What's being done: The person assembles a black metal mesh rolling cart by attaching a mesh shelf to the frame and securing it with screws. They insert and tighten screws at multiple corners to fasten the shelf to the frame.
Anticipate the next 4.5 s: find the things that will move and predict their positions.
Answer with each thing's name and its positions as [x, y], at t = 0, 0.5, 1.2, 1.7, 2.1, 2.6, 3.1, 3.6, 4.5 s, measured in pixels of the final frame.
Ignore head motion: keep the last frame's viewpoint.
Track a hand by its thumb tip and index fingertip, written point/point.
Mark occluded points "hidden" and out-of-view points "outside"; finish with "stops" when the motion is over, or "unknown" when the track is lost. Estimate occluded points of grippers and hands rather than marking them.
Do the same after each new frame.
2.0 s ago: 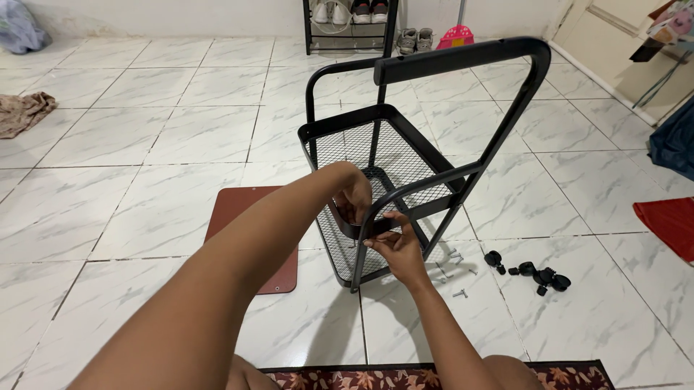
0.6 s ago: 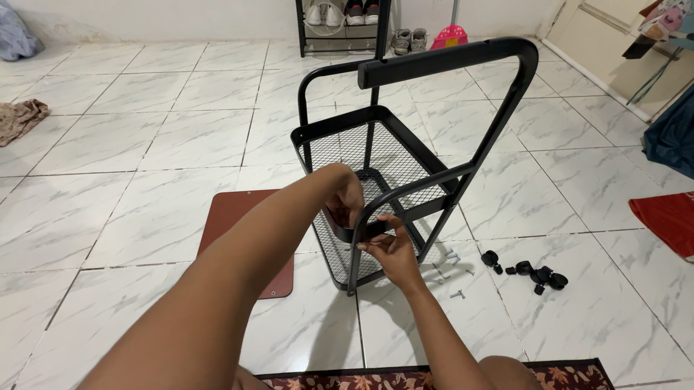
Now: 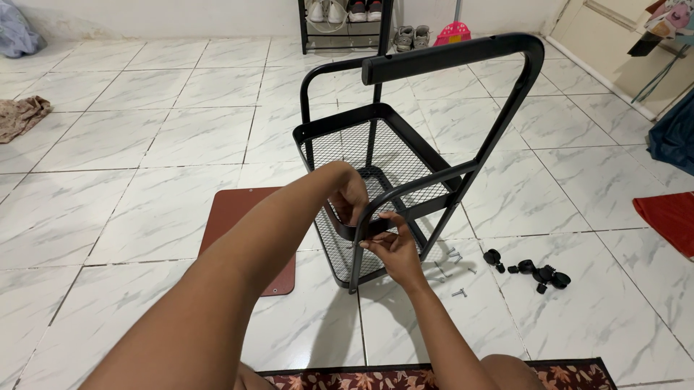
left hand: [355, 225]/[358, 227] [356, 225]/[355, 227] [357, 226]/[358, 227] [357, 227]/[360, 228] [357, 224]/[358, 226] [358, 224]/[356, 227] [359, 226]/[359, 227] [361, 227]/[367, 228] [368, 241]/[366, 223]

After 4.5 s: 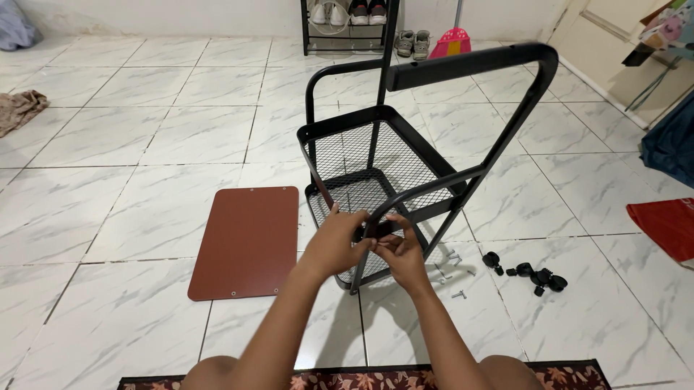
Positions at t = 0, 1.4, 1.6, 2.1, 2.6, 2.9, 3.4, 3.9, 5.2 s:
small silver hex key: hidden [440, 273] [431, 274] [399, 279] [382, 265] stops
left hand: [372, 243]/[369, 225] [348, 242]/[367, 218] [367, 249]/[369, 223] [377, 238]/[369, 232] stops
right hand: [373, 246]/[387, 217] [443, 277]/[445, 279] [440, 276]/[445, 277] [409, 289]/[406, 289] [390, 273]/[388, 277] [381, 272]/[380, 277] [384, 272]/[383, 280] [383, 276]/[386, 280] [386, 275]/[389, 275]

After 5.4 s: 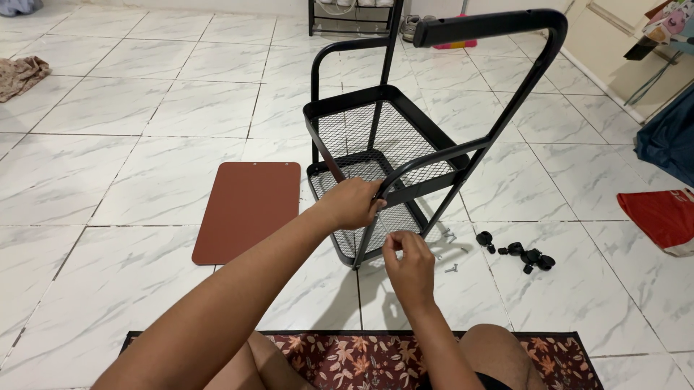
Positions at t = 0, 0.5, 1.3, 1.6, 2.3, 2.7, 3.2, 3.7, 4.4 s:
left hand: [383, 204]/[378, 196] [382, 203]/[376, 198] [370, 188]/[370, 193] [360, 197]/[357, 197] [360, 199]/[357, 197] [360, 198]/[356, 199] stops
right hand: [389, 238]/[392, 239] [390, 235]/[389, 232] [383, 234]/[384, 231] [372, 233]/[370, 236] stops

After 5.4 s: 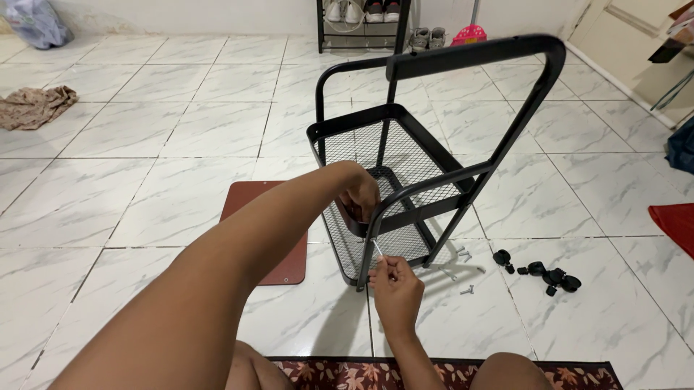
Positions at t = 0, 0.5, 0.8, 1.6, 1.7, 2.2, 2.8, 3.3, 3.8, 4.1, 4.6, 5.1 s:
black metal mesh cart: [407, 172] [405, 174] [406, 175] [406, 173] [406, 174] [407, 173] [406, 172] [407, 172] [407, 171] [407, 170] [405, 171] [391, 175]
small silver hex key: [378, 250] [379, 253] [379, 253] [381, 251] [380, 252] [381, 251] [378, 250] [376, 250] [376, 249] [377, 248] [384, 248] [436, 257]
left hand: [367, 221]/[371, 220] [366, 222]/[370, 223] [363, 222]/[368, 224] [370, 220]/[370, 220] [370, 219]/[371, 219] [369, 218]/[371, 220] [366, 215]/[372, 218] [369, 218]/[378, 216] [366, 216]/[364, 214] [364, 216]/[363, 217] [390, 224]/[374, 222] [432, 234]/[418, 234]
right hand: [379, 259]/[376, 263] [378, 260]/[376, 263] [379, 261]/[376, 265] [380, 257]/[375, 262] [380, 257]/[375, 262] [380, 256]/[375, 261] [386, 256]/[379, 253] [379, 253]/[373, 266] [379, 252]/[373, 265] [380, 252]/[374, 267] [389, 256]/[382, 269] [444, 258]/[442, 274]

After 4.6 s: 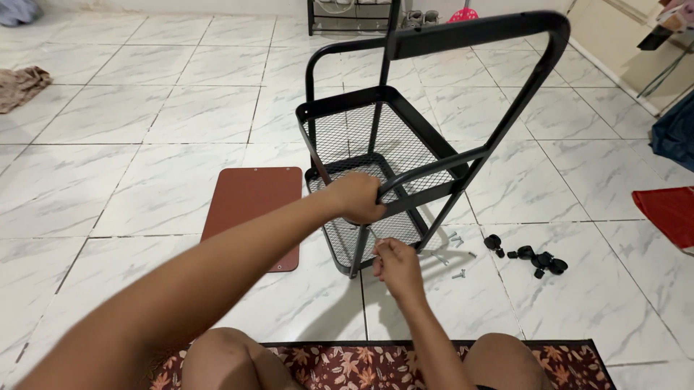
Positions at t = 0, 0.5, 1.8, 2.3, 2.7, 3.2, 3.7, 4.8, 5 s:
black metal mesh cart: [398, 157] [383, 161] [385, 144] [389, 150] [392, 152] [399, 140] [393, 149] stops
small silver hex key: [376, 235] [428, 243] hidden hidden hidden [447, 254] [437, 247] [433, 244] [431, 241]
left hand: [382, 210]/[367, 209] [424, 221]/[410, 221] [420, 200]/[431, 211] [434, 209]/[423, 219] [434, 205]/[428, 212] [435, 229]/[438, 199] [424, 224]/[424, 205] [422, 220]/[422, 199] [421, 221]/[421, 200]
right hand: [382, 243]/[374, 256] [435, 244]/[433, 260] unknown

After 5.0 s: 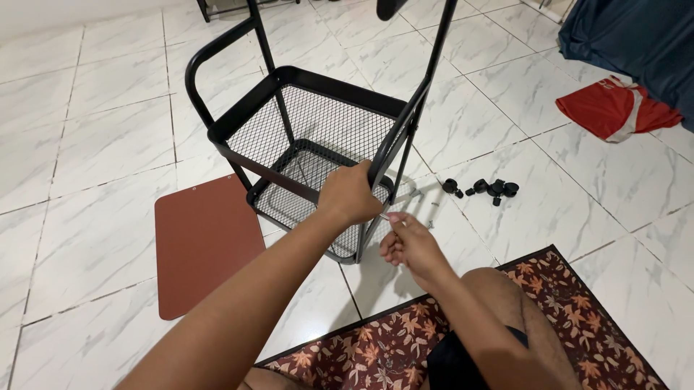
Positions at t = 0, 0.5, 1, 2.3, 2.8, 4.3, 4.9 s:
small silver hex key: [389, 218] [388, 223] [387, 217] [388, 215] [384, 216] [344, 217] [394, 201]
left hand: [373, 204]/[367, 183] [372, 204]/[368, 182] [374, 203]/[369, 180] [373, 204]/[366, 180] [368, 203]/[365, 181] [333, 203]/[339, 181] [360, 92]/[354, 121]
right hand: [395, 217]/[386, 223] [385, 233]/[390, 222] [390, 218]/[384, 218] [399, 215]/[389, 223] [391, 214]/[379, 227] [355, 219]/[339, 228] [401, 204]/[394, 203]

